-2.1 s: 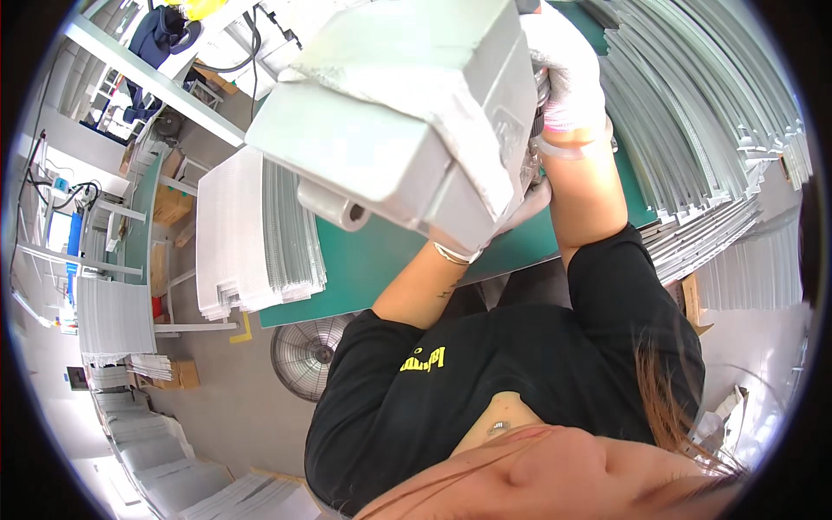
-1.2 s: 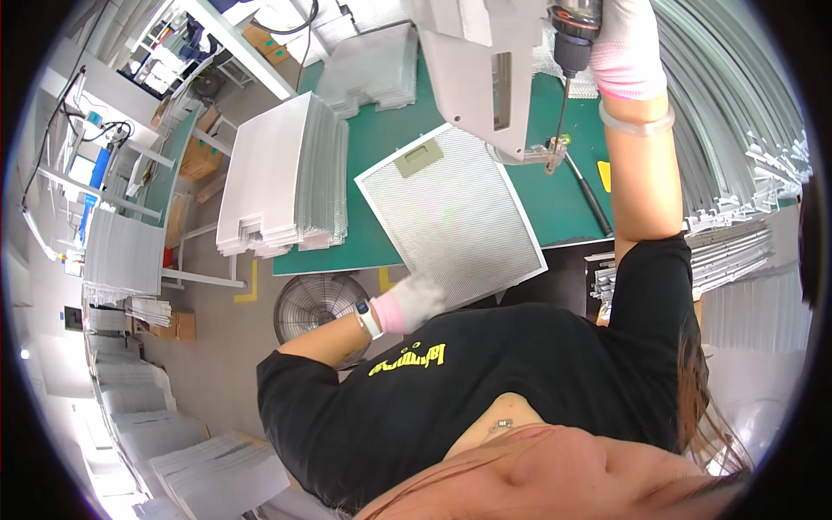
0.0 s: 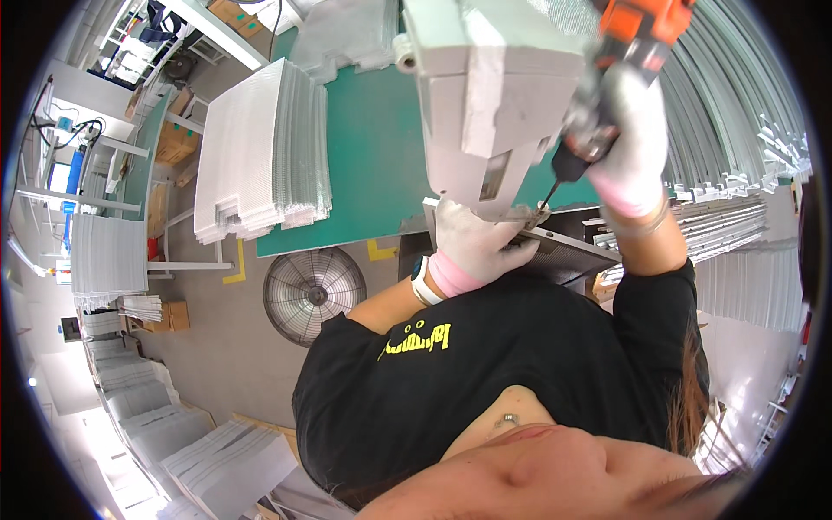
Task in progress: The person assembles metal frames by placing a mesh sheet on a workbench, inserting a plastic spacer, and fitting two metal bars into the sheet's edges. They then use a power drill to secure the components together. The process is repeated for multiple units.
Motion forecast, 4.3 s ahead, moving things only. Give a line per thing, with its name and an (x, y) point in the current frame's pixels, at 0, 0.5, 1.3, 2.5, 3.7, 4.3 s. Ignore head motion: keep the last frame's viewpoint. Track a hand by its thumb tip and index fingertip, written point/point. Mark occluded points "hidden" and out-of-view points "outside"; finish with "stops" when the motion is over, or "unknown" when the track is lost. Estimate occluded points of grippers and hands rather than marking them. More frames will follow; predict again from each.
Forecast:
power drill with grey screw feeder: (526, 91) (580, 146) hidden outside stops
metal-framed mesh filter panel: (549, 253) (564, 267) (534, 218) hidden hidden hidden
notched mesh sheet: (239, 149) (239, 149) (239, 149) (239, 149) (469, 147) (480, 148)
notched mesh sheet: hidden hidden hidden hidden (355, 34) outside
left hand: (531, 240)/(533, 215) (535, 259)/(532, 233) (507, 186)/(482, 138) (171, 219)/(157, 182) (328, 46)/(309, 51) (263, 15)/(269, 15)
right hand: (614, 72)/(583, 53) (628, 140)/(585, 72) unknown

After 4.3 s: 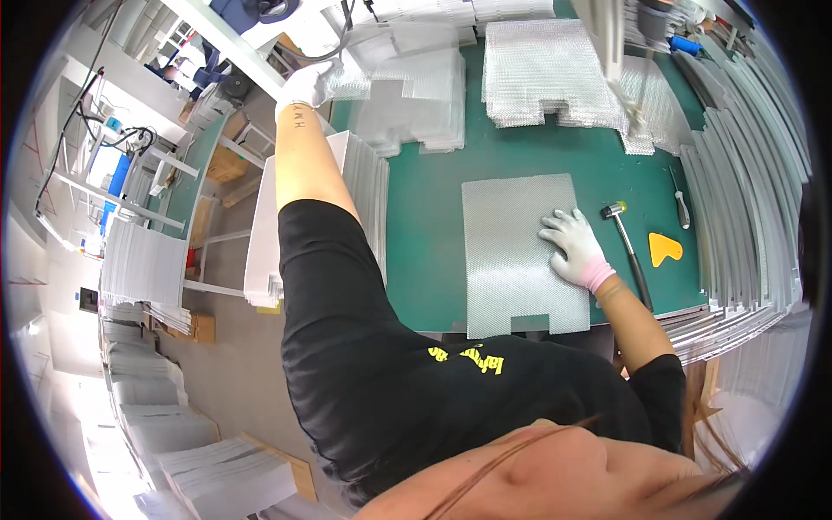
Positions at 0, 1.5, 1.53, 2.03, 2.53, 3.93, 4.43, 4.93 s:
notched mesh sheet: (397, 62) (354, 116) (356, 121) (361, 210) (375, 120) (397, 150) (424, 141) (475, 242)
notched mesh sheet: hidden hidden hidden (308, 224) (278, 252) (272, 246) (205, 247) (303, 239)
left hand: (300, 75)/(306, 74) (220, 109)/(233, 95) (218, 115)/(231, 98) (207, 237)/(210, 211) (182, 267)/(183, 242) (179, 292)/(174, 262) (177, 291)/(175, 274) (228, 258)/(206, 241)
right hand: (549, 254)/(534, 234) (532, 240)/(523, 210) (522, 230)/(516, 193) (423, 121)/(428, 105) (417, 83)/(418, 74) (459, 17)/outside outside (625, 100)/(609, 65)

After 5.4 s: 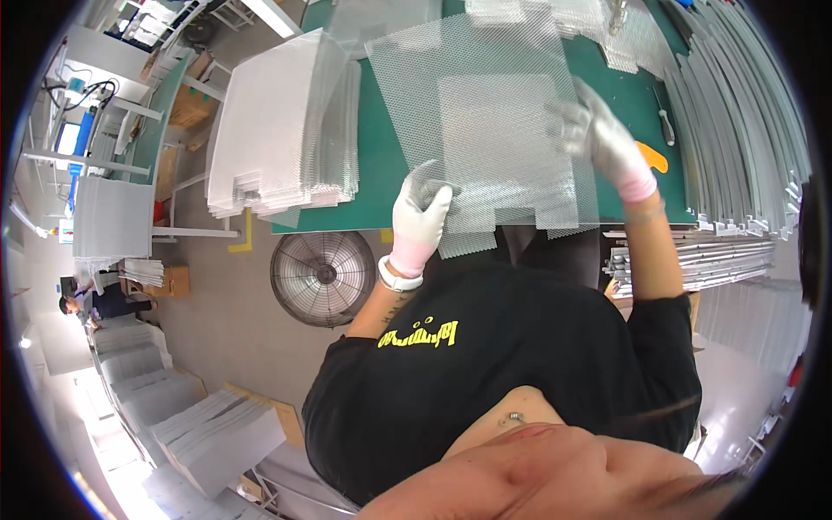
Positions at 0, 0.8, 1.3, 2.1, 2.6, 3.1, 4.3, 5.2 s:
notched mesh sheet: (481, 130) (503, 147) (503, 149) (507, 151) (510, 148) (510, 148) hidden hidden
notched mesh sheet: outside outside outside outside outside outside (505, 146) (498, 152)
left hand: (448, 189)/(433, 162) (468, 179)/(448, 145) (463, 181)/(445, 148) (468, 185)/(461, 153) (492, 9)/outside outside (461, 199)/(432, 162) (308, 172)/(274, 155)
right hand: (588, 120)/(575, 82) (555, 200)/(567, 164) (555, 200)/(566, 167) (538, 83)/(555, 65) (571, 7)/outside outside (560, 202)/(567, 177) (400, 135)/(403, 121)

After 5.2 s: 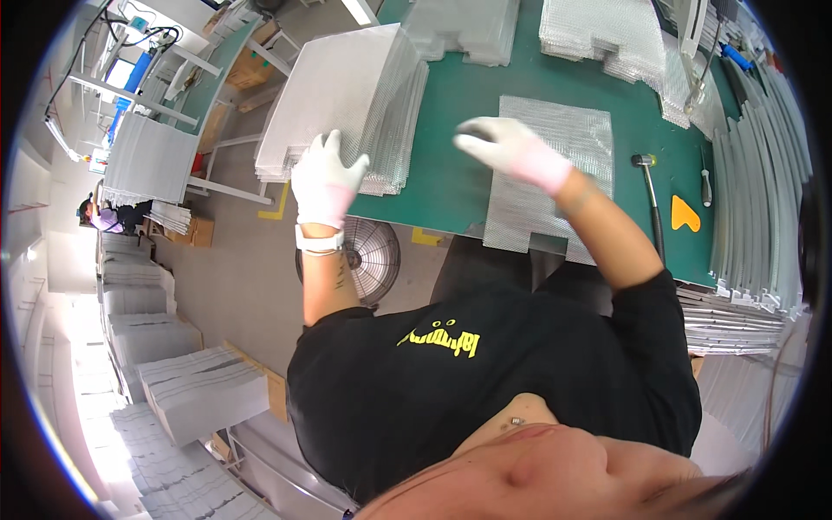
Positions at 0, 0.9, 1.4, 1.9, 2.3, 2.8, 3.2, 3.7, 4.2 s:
notched mesh sheet: (348, 110) (351, 116) (397, 112) (400, 115) (341, 93) (493, 121) (556, 168) (549, 175) (551, 178)
notched mesh sheet: hidden (284, 106) (311, 70) (314, 86) (267, 59) (331, 110) stops
left hand: (364, 157)/(333, 132) (232, 152)/(223, 144) (283, 214)/(279, 197) (399, 189)/(394, 169) (277, 172)/(257, 159) (385, 205)/(368, 160) (506, 215)/(488, 177) (503, 212)/(486, 175) (498, 211)/(492, 172)
right hand: (460, 141)/(464, 129) (377, 102)/(385, 59) (471, 63)/(465, 41) (448, 67)/(441, 56) (409, 39)/(396, 33) (581, 140)/(577, 113) (608, 225)/(627, 195) (596, 222)/(612, 197) (614, 195)/(619, 189)

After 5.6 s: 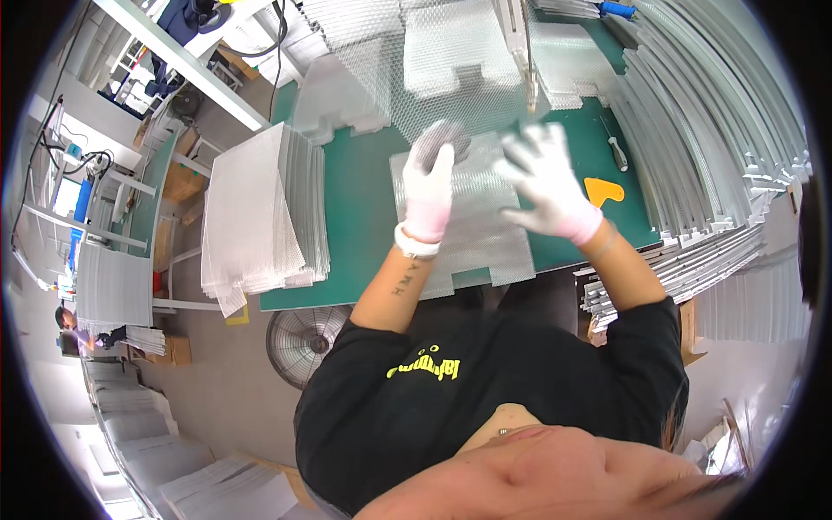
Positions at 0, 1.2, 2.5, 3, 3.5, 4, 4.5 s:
notched mesh sheet: (422, 71) (458, 210) (336, 189) (329, 189) (329, 192) (332, 196) (333, 200)
bunch of grey plastic spacers: hidden hidden hidden hidden (683, 344) (681, 331) (673, 322)
left hand: (450, 148)/(447, 125) (432, 257)/(406, 223) (356, 233)/(349, 204) (349, 237)/(338, 208) stops
right hand: (518, 186)/(500, 149) (511, 250)/(519, 219) (684, 350)/(693, 340) (681, 350)/(680, 350) (683, 353)/(687, 350) (677, 338)/(686, 331) (671, 328)/(676, 318)

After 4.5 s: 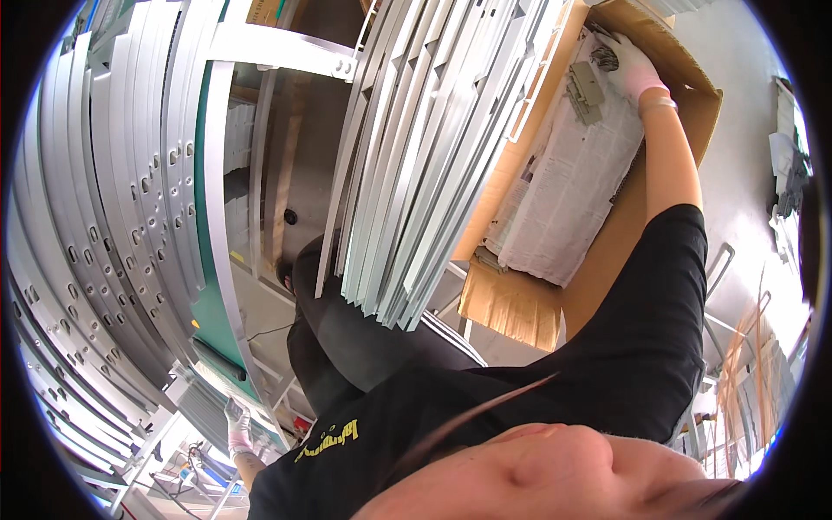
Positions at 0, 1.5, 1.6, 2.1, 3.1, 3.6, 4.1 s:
notched mesh sheet: (227, 390) (241, 340) (243, 340) (225, 371) stops
bunch of grey plastic spacers: (606, 57) (796, 241) hidden hidden (148, 350) (143, 263) (143, 263)
newspaper sheet: (566, 182) (628, 216) (640, 221) (612, 300) (362, 354) (347, 364) (423, 364)
left hand: (248, 405)/(231, 395) (258, 386)/(237, 379) (260, 386)/(238, 379) (238, 408)/(210, 409) (300, 415)/(297, 395) (273, 415)/(281, 410) (387, 431)/(402, 393)
right hand: (612, 65)/(606, 41) (753, 245)/(794, 219) unknown

